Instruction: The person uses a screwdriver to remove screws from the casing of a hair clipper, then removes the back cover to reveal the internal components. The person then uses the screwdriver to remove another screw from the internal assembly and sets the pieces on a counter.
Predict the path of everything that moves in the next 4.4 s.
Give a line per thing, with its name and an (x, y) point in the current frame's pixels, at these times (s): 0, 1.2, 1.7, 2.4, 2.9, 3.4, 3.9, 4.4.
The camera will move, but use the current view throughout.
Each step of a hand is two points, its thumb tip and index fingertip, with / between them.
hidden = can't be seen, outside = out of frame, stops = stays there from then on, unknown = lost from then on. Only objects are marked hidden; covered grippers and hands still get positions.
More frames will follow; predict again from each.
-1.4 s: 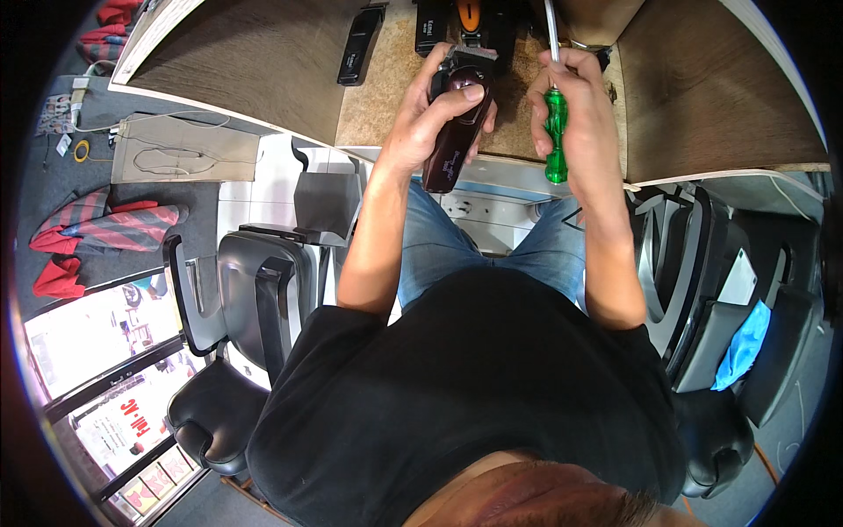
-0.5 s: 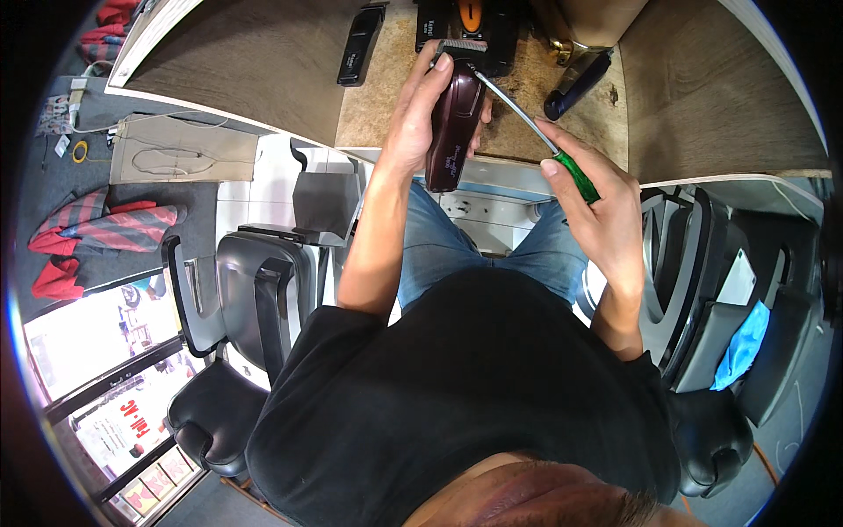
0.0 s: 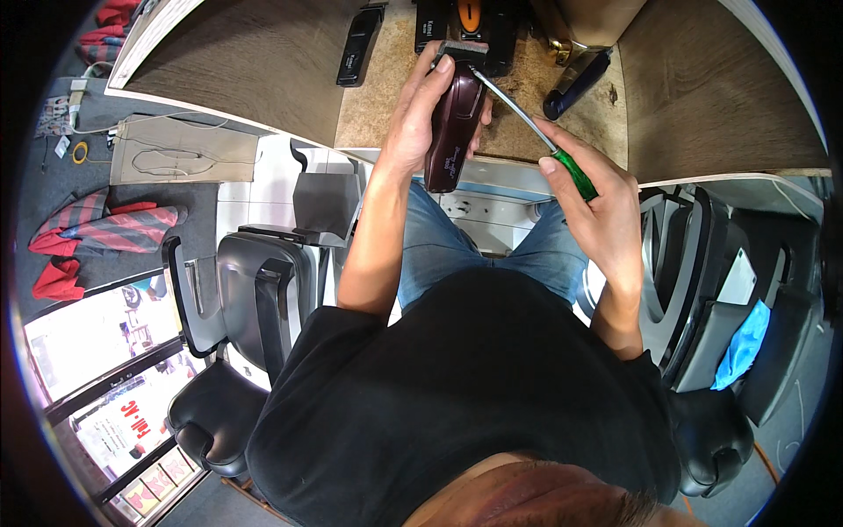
green-handled screwdriver: (545, 140) (560, 136) (586, 142) (583, 146) (600, 137) (606, 115) (589, 131) (584, 128)
left hand: (445, 60)/(474, 53) (481, 85)/(500, 55) (481, 90)/(498, 57) (480, 83)/(500, 50) (481, 83)/(501, 53) (478, 82)/(500, 53) (467, 73)/(489, 45) (464, 71)/(486, 43)
right hand: (547, 163)/(544, 129) (580, 169)/(569, 135) (603, 171)/(611, 146) (609, 187)/(614, 151) (632, 157)/(646, 145) (656, 157)/(673, 140) (625, 180)/(652, 157) (623, 178)/(656, 158)

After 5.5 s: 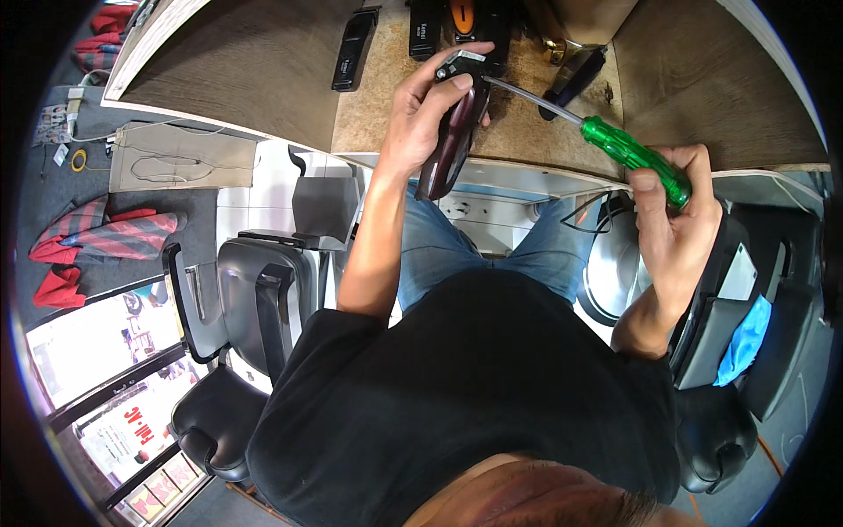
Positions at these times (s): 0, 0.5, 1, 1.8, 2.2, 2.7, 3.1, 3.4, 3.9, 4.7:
maroon hair clipper: (456, 126) (455, 127) (454, 128) (456, 131) (450, 120) (436, 112) stops
green-handled screwdriver: (589, 126) (586, 132) (589, 135) (582, 153) (561, 135) (513, 90) (521, 87) (528, 89) (522, 91) (517, 92)
left hand: (469, 84)/(487, 53) (470, 84)/(488, 52) (467, 82)/(489, 50) (478, 93)/(497, 57) (440, 66)/(466, 39) (402, 58)/(439, 48) (401, 57)/(433, 42) (404, 58)/(433, 41) (403, 59)/(433, 42) (399, 57)/(437, 49)
right hand: (620, 171)/(652, 162) (626, 176)/(657, 170) (615, 182)/(647, 178) (603, 184)/(611, 158) (575, 155)/(562, 161) (513, 107)/(533, 105) (530, 105)/(528, 88) (528, 108)/(527, 96) stops

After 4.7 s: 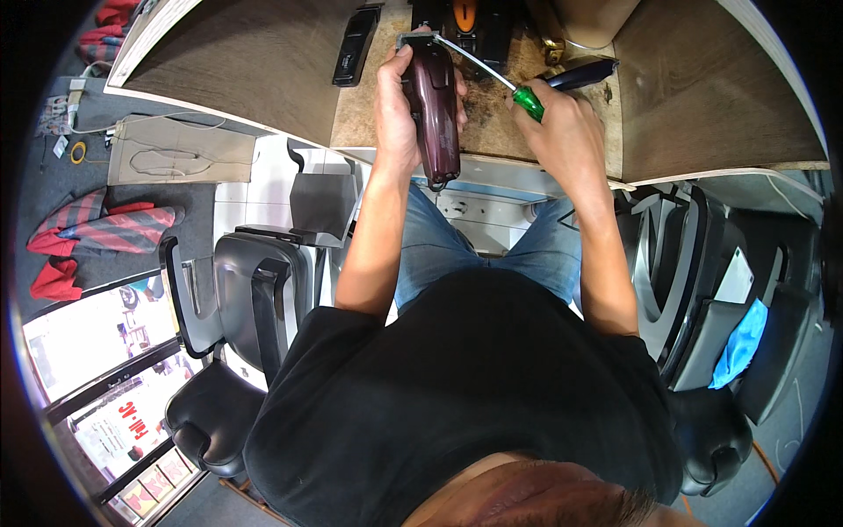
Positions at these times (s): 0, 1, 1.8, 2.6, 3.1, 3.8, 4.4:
maroon hair clipper: (433, 109) (434, 110) (426, 93) stops
green-handled screwdriver: (516, 91) (519, 87) (506, 112) (499, 117) (497, 117) stops
left hand: (399, 53)/(438, 47) (402, 54)/(436, 41) (367, 51)/(427, 54) stops
right hand: (521, 109)/(526, 96) (518, 97)/(534, 101) (482, 139)/(491, 129) (478, 146)/(492, 136) stops

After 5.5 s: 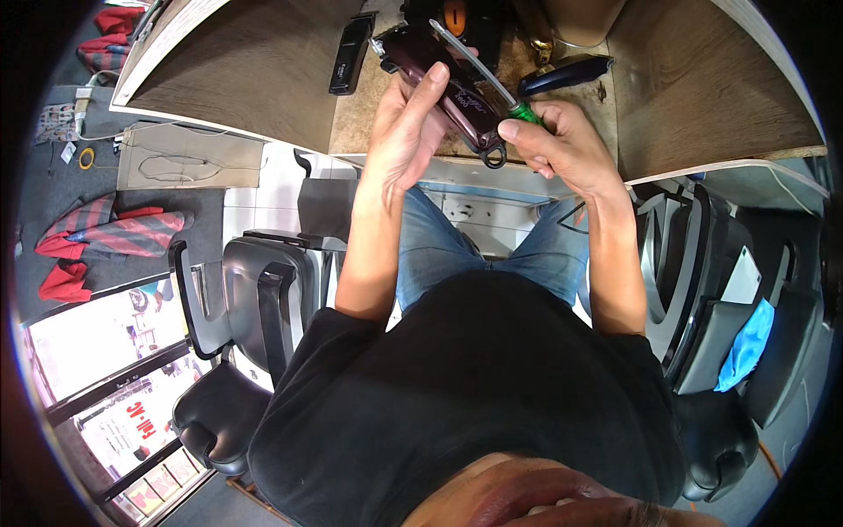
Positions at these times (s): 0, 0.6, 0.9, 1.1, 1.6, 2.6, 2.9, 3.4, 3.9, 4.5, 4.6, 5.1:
maroon hair clipper: (443, 90) (426, 83) (411, 70) (398, 66) (411, 69) (403, 76) (406, 75) (409, 75) (413, 74) stops
green-handled screwdriver: (515, 104) (513, 96) (507, 90) (508, 88) (528, 142) (523, 149) (523, 149) (524, 148) (523, 146) stops
left hand: (434, 64)/(451, 46) (447, 97)/(423, 43) (430, 72)/(421, 38) (427, 64)/(405, 42) (400, 47)/(419, 50) (396, 49)/(415, 48) (398, 53)/(413, 44) (412, 54)/(416, 45) (418, 54)/(422, 46) stops
right hand: (497, 128)/(529, 150) (490, 118)/(515, 142) (494, 108)/(496, 115) (508, 105)/(510, 99) (543, 160)/(543, 133) (541, 169)/(539, 142) (539, 169)/(539, 142) (536, 166)/(534, 142) (547, 165)/(555, 137) (538, 154)/(549, 129) (536, 156)/(548, 132) (538, 165)/(547, 131)

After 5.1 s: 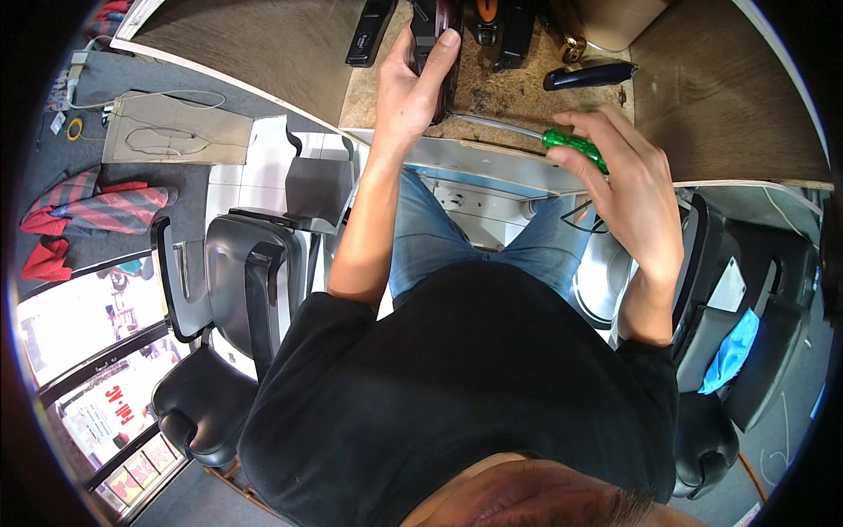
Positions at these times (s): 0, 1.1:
left hand: (452, 37)/(452, 30) (416, 25)/(438, 38)
right hand: (559, 160)/(571, 128) (569, 149)/(596, 124)

